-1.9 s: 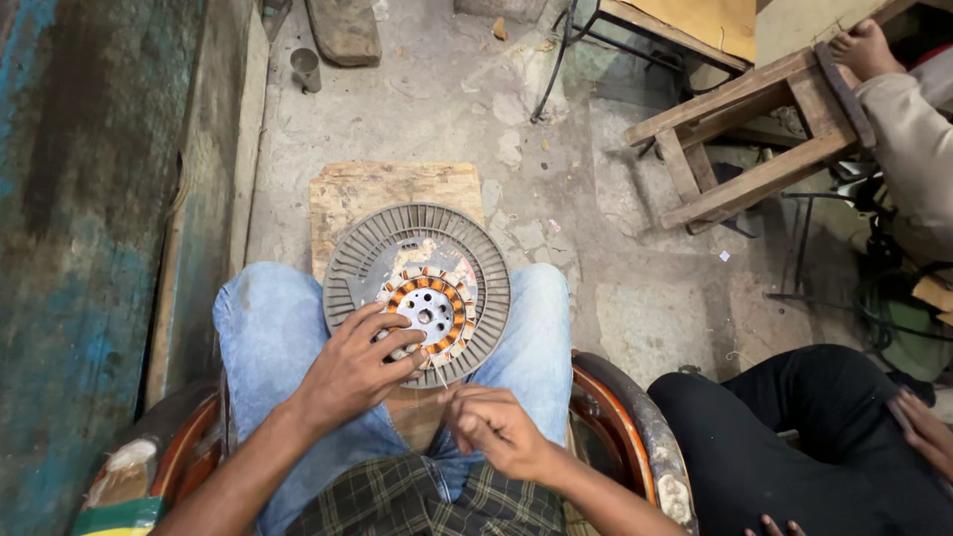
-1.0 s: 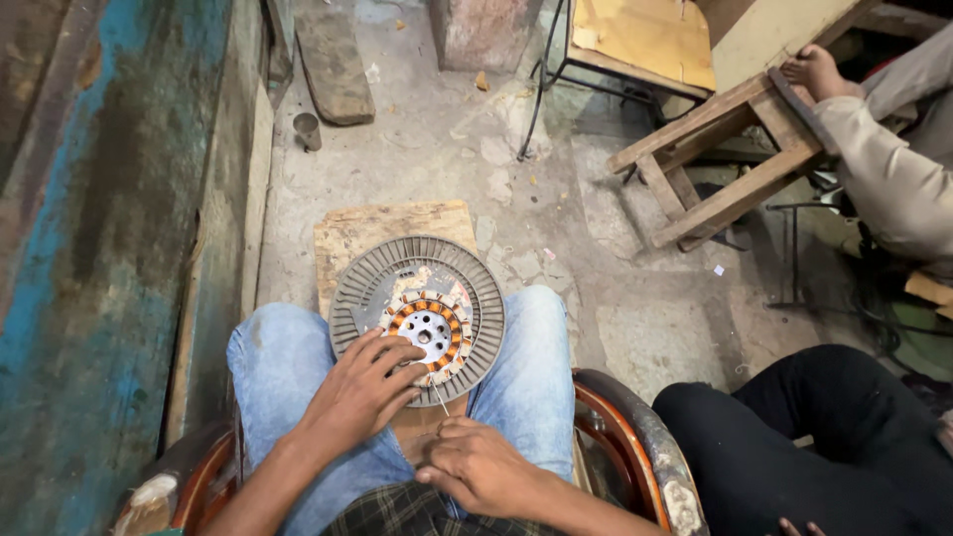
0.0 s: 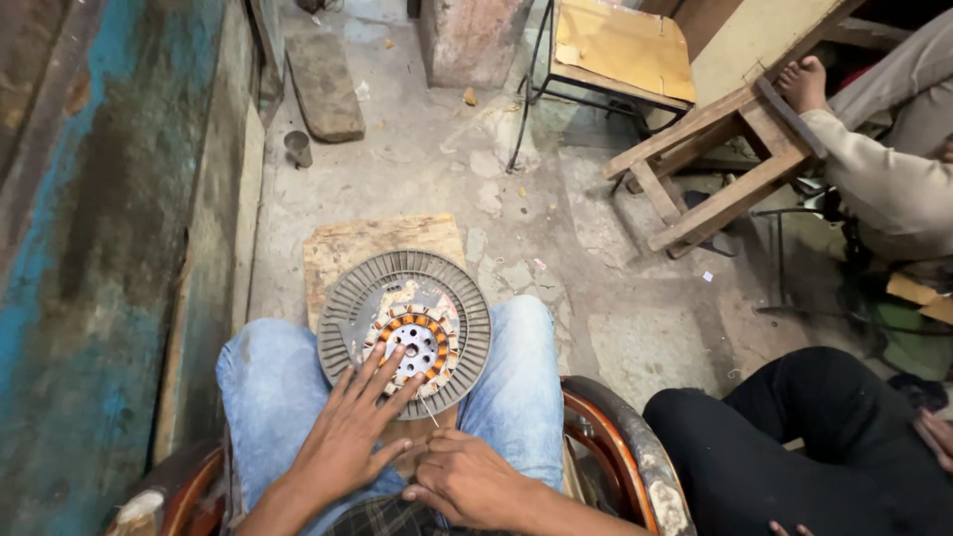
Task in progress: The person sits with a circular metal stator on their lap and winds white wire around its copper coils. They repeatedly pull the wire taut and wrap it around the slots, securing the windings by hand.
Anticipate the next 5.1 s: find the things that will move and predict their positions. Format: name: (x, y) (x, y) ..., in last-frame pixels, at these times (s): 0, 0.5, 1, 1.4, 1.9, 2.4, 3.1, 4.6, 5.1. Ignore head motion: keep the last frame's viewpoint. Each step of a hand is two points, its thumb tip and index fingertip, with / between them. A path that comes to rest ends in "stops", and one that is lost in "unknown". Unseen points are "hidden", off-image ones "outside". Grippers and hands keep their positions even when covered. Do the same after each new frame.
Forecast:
white string: (432, 417) (442, 413) (415, 415) (413, 424) (442, 462) (366, 397) (361, 360) (320, 323) (288, 339)
left hand: (406, 443)/(423, 369) (394, 422)/(428, 387) (424, 482)/(427, 451) (417, 476)/(419, 454) (408, 469)/(411, 462) (422, 479)/(423, 421) (375, 411)/(394, 407) (237, 304)/(243, 295) (429, 439)/(433, 379)
right hand: (408, 504)/(428, 489) (413, 492)/(438, 484) (432, 469)/(433, 471) (459, 448)/(454, 444) (488, 468)/(477, 472) (445, 453)/(439, 442) (471, 385)/(467, 377) (492, 358)/(492, 349) (441, 419)/(440, 408)

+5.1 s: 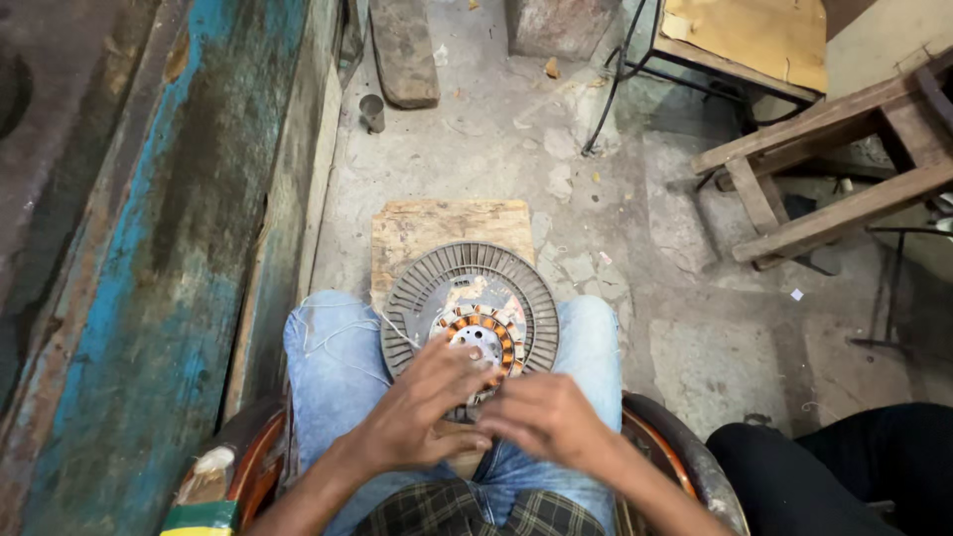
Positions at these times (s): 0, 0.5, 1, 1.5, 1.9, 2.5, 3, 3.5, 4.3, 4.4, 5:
white string: (350, 328) (330, 339) (416, 325) (382, 300) (390, 307) (393, 304) (403, 328) (383, 338) (384, 313) (347, 323) (341, 321)
left hand: (479, 441)/(488, 382) (450, 386)/(423, 320) (427, 366)/(395, 297) (361, 316)/(317, 271) (297, 293)/(319, 322) (318, 302)/(325, 298) (369, 333)/(378, 332) (386, 374)/(398, 357) (360, 317)/(333, 279) (467, 426)/(465, 354) (464, 410)/(459, 342)
right hand: (493, 422)/(493, 412) (525, 388)/(524, 377) (543, 362)/(542, 356) (560, 337)/(559, 332) (569, 353)/(569, 343) (570, 333)/(571, 325) (551, 363)/(548, 355) (535, 395)/(532, 381) (560, 349)/(557, 343) (504, 413)/(506, 407) (515, 399)/(515, 390)

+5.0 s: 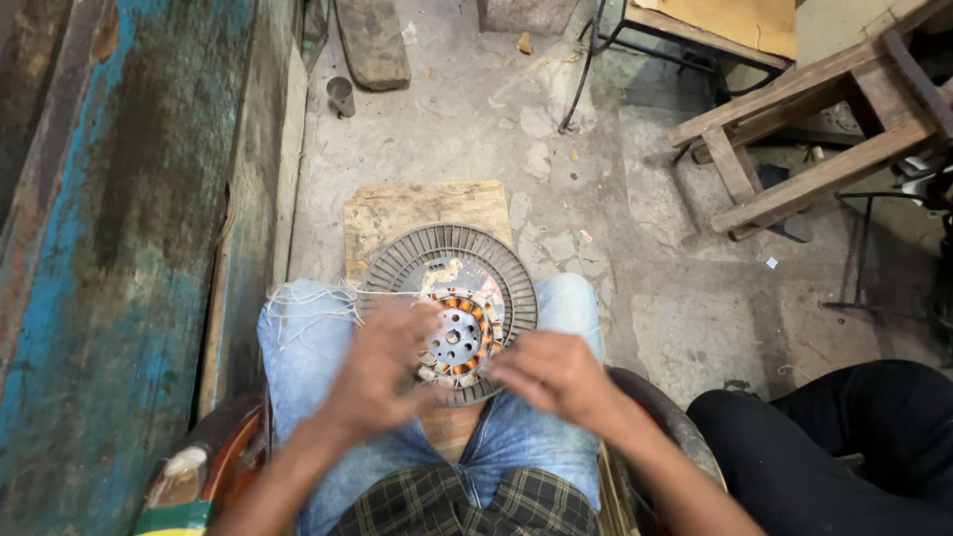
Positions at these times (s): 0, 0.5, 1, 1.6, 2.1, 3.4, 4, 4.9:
white string: (316, 305) (330, 289) (327, 318) (335, 296) (319, 298) (327, 308) (318, 309) (318, 306)
left hand: (446, 392)/(438, 324) (268, 279)/(223, 255) (254, 287)/(267, 276) (381, 325)/(383, 308) (371, 321)/(386, 317) (458, 414)/(466, 361) (448, 405)/(445, 335) (427, 360)/(425, 350)
right hand: (497, 379)/(496, 369) (573, 311)/(574, 302) (585, 297)/(586, 287) (553, 331)/(552, 328) (530, 351)/(529, 342) (488, 410)/(483, 393) (494, 396)/(489, 385) (534, 361)/(535, 344)

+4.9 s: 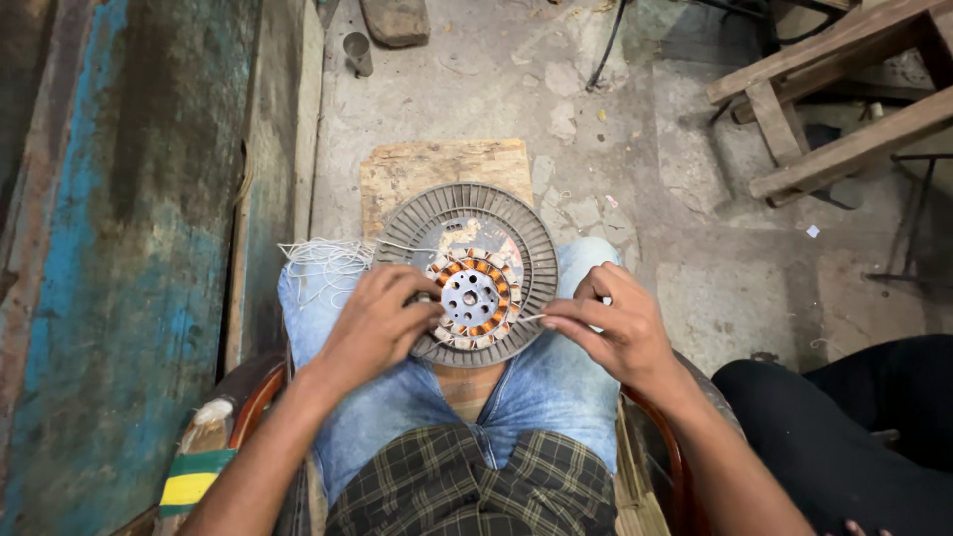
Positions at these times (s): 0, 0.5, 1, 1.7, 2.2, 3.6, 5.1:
left hand: (438, 325)/(436, 315) (473, 374)/(480, 325) (428, 316)/(442, 294) (471, 363)/(476, 351) (456, 343)/(452, 340) (475, 388)/(476, 345) (455, 355)/(458, 334)
right hand: (547, 325)/(548, 308) (512, 382)/(500, 359) (518, 360)/(519, 346) (512, 345)/(509, 332) (507, 364)/(516, 352) (506, 336)/(512, 332) (483, 297)/(489, 293)

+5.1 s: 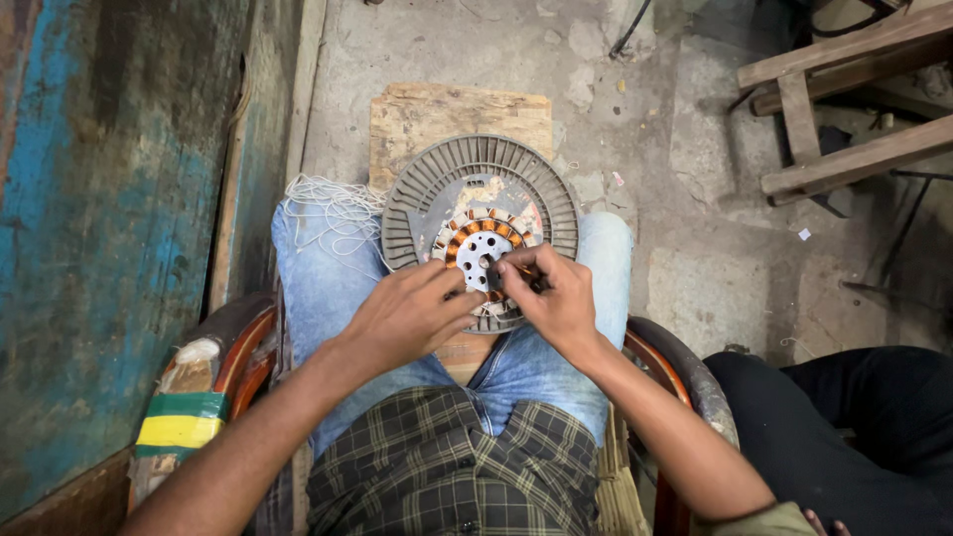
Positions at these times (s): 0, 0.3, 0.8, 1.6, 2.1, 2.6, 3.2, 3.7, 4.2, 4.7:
white string: (335, 211) (334, 210) (336, 211) (338, 215) (340, 217) (338, 218) (496, 304) (521, 296) (472, 299) (507, 301)
left hand: (470, 324)/(477, 303) (469, 322)/(476, 310) (466, 326)/(469, 310) (485, 319)/(480, 307) (439, 286)/(455, 289) (434, 259)/(443, 270) (464, 307)/(460, 310) (457, 317)/(450, 315) (455, 307)/(452, 312) (460, 314)/(457, 311)
right hand: (506, 268)/(512, 265) (515, 252)/(521, 251) (521, 265)/(528, 265) (540, 304)/(535, 252) (504, 327)/(498, 320) (520, 347)/(511, 343) (710, 257)/(698, 248) (881, 281)/(879, 263) (636, 336)/(615, 333) (561, 337)/(557, 306)

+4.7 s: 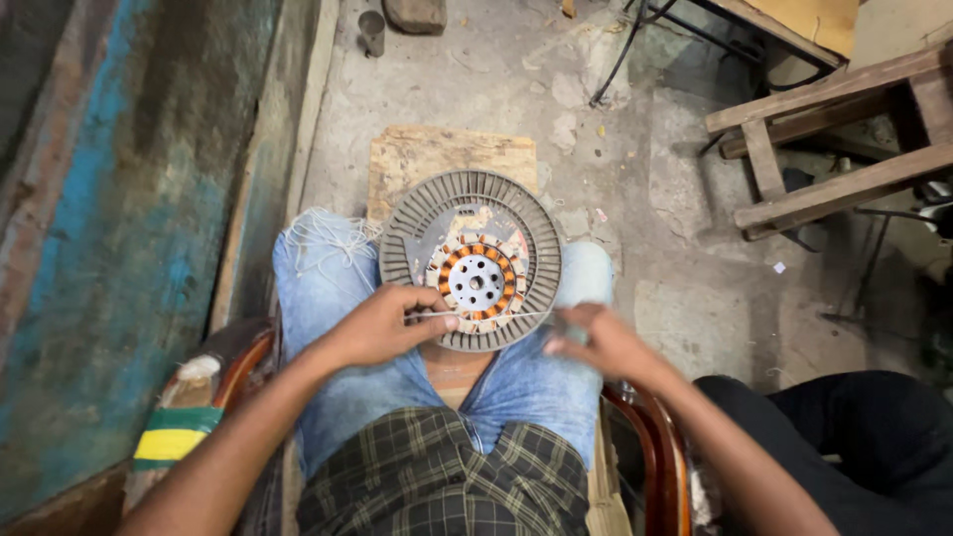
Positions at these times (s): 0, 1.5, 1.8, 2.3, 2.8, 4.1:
white string: (499, 316) (522, 311) (545, 322) (580, 302) (524, 305) (541, 304)
right hand: (552, 351)/(548, 321) (689, 315)/(683, 310) (706, 285)/(721, 259) (861, 275)/(867, 260) (669, 325)/(653, 316) (714, 317)/(706, 302)

